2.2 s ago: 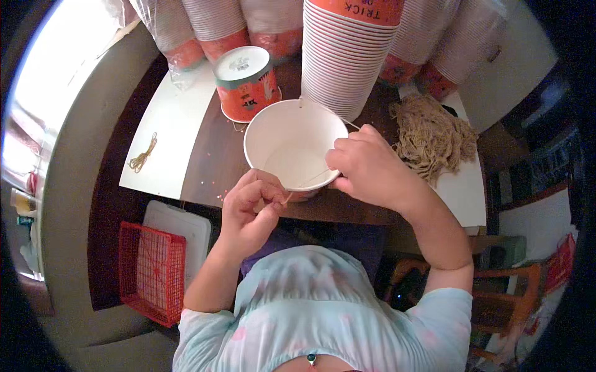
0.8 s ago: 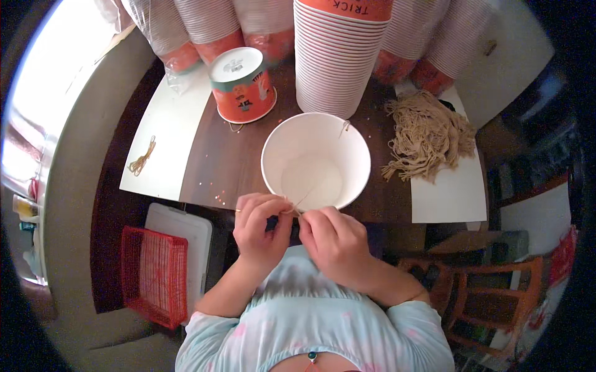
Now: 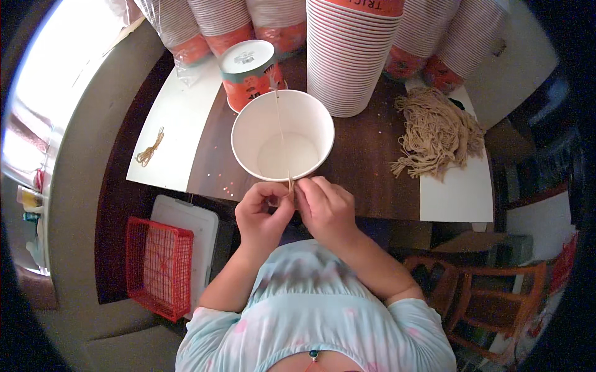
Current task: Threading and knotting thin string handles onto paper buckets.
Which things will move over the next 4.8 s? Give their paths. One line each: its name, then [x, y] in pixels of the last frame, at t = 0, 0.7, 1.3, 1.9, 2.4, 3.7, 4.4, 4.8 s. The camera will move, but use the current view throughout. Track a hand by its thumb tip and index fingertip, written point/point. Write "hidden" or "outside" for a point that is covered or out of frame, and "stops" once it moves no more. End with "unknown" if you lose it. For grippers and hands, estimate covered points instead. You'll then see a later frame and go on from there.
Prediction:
thin tan string: [288, 167] [273, 180] [277, 175] [272, 185] [289, 177] [298, 179] [278, 178] [278, 179]
left hand: [289, 195]/[283, 193] [270, 192]/[265, 190] [281, 194]/[276, 188] [277, 197]/[275, 195] [281, 195]/[274, 187] [284, 195]/[289, 175] [288, 201]/[289, 192] [287, 198]/[286, 192]
right hand: [300, 191]/[302, 184] [291, 188]/[279, 184] [291, 182]/[281, 181] [302, 180]/[290, 182] [302, 180]/[292, 178] [307, 182]/[298, 182] [299, 184]/[291, 186] [306, 179]/[295, 183]

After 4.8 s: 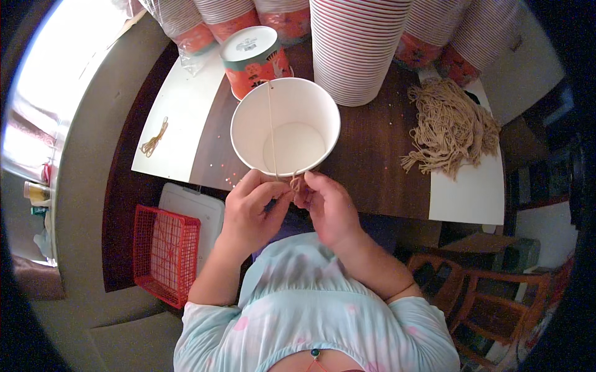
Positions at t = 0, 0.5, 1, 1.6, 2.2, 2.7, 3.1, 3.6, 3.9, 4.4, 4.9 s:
orange Halloween paper bucket: [285, 128] [283, 128] [287, 121] [294, 123] [297, 124] [295, 122] [294, 128] [306, 116] [269, 127] [208, 124] [168, 55]
thin tan string: [278, 173] [272, 171] [273, 163] [276, 162] [275, 162] [280, 162] [278, 156] [285, 143] [314, 181] [283, 154] [268, 133]
left hand: [287, 193]/[286, 187] [279, 192]/[278, 186] [298, 193]/[291, 171] [290, 179]/[291, 176] [285, 178]/[288, 182] [289, 188]/[289, 182] [283, 191]/[287, 185] [284, 191]/[286, 189] [307, 215]/[308, 214] [168, 166]/[182, 142] [139, 111]/[122, 62]
right hand: [308, 173]/[297, 177] [307, 175]/[298, 174] [305, 175]/[300, 178] [307, 176]/[304, 179] [313, 174]/[314, 174] [317, 185]/[329, 160] [301, 190]/[304, 181] [311, 178]/[315, 168] [308, 89]/[301, 48] [284, 123]/[266, 83] [203, 49]/outside

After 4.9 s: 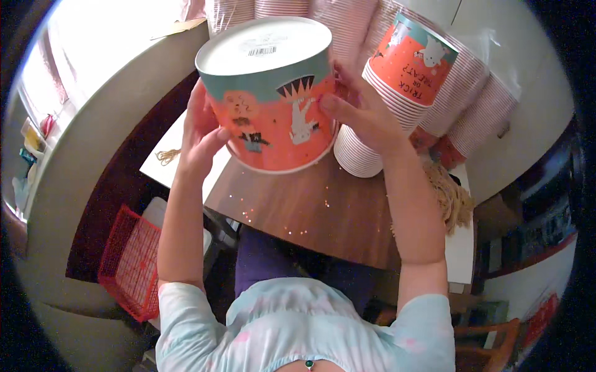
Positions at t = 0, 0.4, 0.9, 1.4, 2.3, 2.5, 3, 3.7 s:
orange Halloween paper bucket: [270, 95] [297, 84] [300, 120] [297, 115] stops
orange Halloween paper bucket: [413, 59] [413, 59] [413, 59] [412, 56] [427, 37] [442, 13] [421, 159] [371, 196]
thin tan string: [312, 184] [305, 171] [297, 153] stops
left hand: [230, 128]/[210, 71] [284, 102]/[260, 58] [287, 148]/[272, 105] [302, 127]/[295, 96] [426, 79]/[373, 15] [423, 86]/[381, 24] [383, 162]/[376, 128] [331, 194]/[338, 163]
right hand: [312, 110]/[312, 61] [320, 91]/[328, 66] [318, 141]/[334, 116] [425, 42]/[433, 33] [432, 9]/[435, 5] outside [453, 199]/[442, 185] [404, 224]/[395, 211]

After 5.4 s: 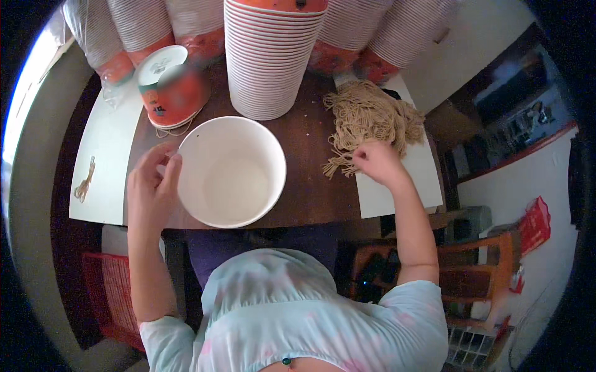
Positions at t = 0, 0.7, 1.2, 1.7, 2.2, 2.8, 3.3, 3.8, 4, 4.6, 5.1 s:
orange Halloween paper bucket: [230, 172] [229, 173] [229, 173] [229, 173] [229, 173] [229, 173] [229, 173] [225, 173] [252, 171] [258, 174] [263, 175]
thin tan string: hidden [339, 148] [328, 134] [286, 161] [312, 116] [266, 192] [255, 248] [222, 151] [295, 138] stops
left hand: [176, 158]/[174, 149] [216, 184]/[212, 161] [250, 172]/[254, 161] [279, 158]/[280, 175] [275, 97]/[279, 117] [246, 206]/[244, 207] [243, 261]/[243, 251] [188, 141]/[186, 123] [204, 161]/[206, 151] [203, 160]/[211, 155] [208, 169]/[213, 162]
right hand: [356, 158]/[357, 157] [341, 149]/[346, 151] [333, 140]/[334, 138] [292, 165]/[293, 157] [370, 149]/[371, 134] [262, 204]/[257, 183] [275, 251]/[264, 250] [225, 152]/[228, 151] [224, 154]/[228, 156] [224, 153]/[229, 156] [220, 159]/[226, 165]

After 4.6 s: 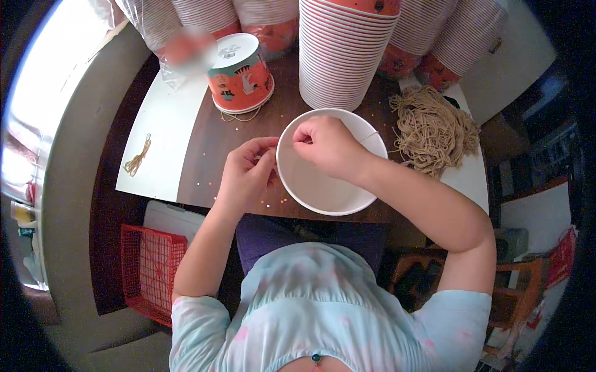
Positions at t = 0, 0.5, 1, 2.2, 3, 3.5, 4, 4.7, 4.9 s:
orange Halloween paper bucket: [330, 167] [334, 169] [340, 164] [331, 133] [329, 147] [331, 138] stops
thin tan string: [368, 137] [369, 134] [371, 127] [318, 181] [342, 190] [313, 203] [304, 205] [318, 200] [318, 201]
left hand: [275, 149]/[281, 144] [279, 158]/[284, 151] [284, 171]/[286, 166] [289, 197]/[295, 180] [280, 184]/[278, 169] [305, 200]/[281, 158] [309, 207]/[290, 162] [308, 203]/[300, 162] [303, 202]/[297, 164]
right hand: [296, 144]/[300, 147] [291, 149]/[296, 155] [296, 163]/[301, 166] [320, 200]/[317, 191] [405, 174]/[403, 166] [325, 209]/[320, 195] [304, 220]/[313, 202] [334, 198]/[336, 195] [318, 211]/[326, 194]

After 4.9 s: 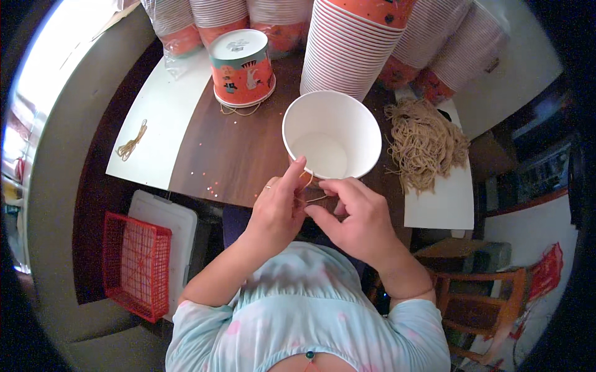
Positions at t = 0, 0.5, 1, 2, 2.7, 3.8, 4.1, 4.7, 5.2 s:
orange Halloween paper bucket: [332, 137] [332, 137] [311, 129] [289, 127] [290, 127] [281, 137] [299, 140] [317, 160] [317, 160]
thin tan string: [315, 196] [310, 192] [293, 173] [285, 176] [289, 177] [289, 213] [278, 199] [336, 175] [298, 142]
left hand: [299, 197]/[298, 158] [299, 194]/[302, 161] [286, 184]/[274, 171] [279, 189]/[278, 182] [284, 191]/[287, 184] [287, 240]/[283, 244] [226, 216]/[230, 218] [297, 127]/[291, 139] [303, 144]/[300, 157]
right hand: [315, 205]/[324, 189] [317, 200]/[320, 193] [298, 188]/[298, 172] [296, 178]/[283, 177] [303, 173]/[289, 177] [286, 193]/[286, 189] [325, 183]/[328, 181] [305, 133]/[294, 125] [298, 157]/[283, 110]

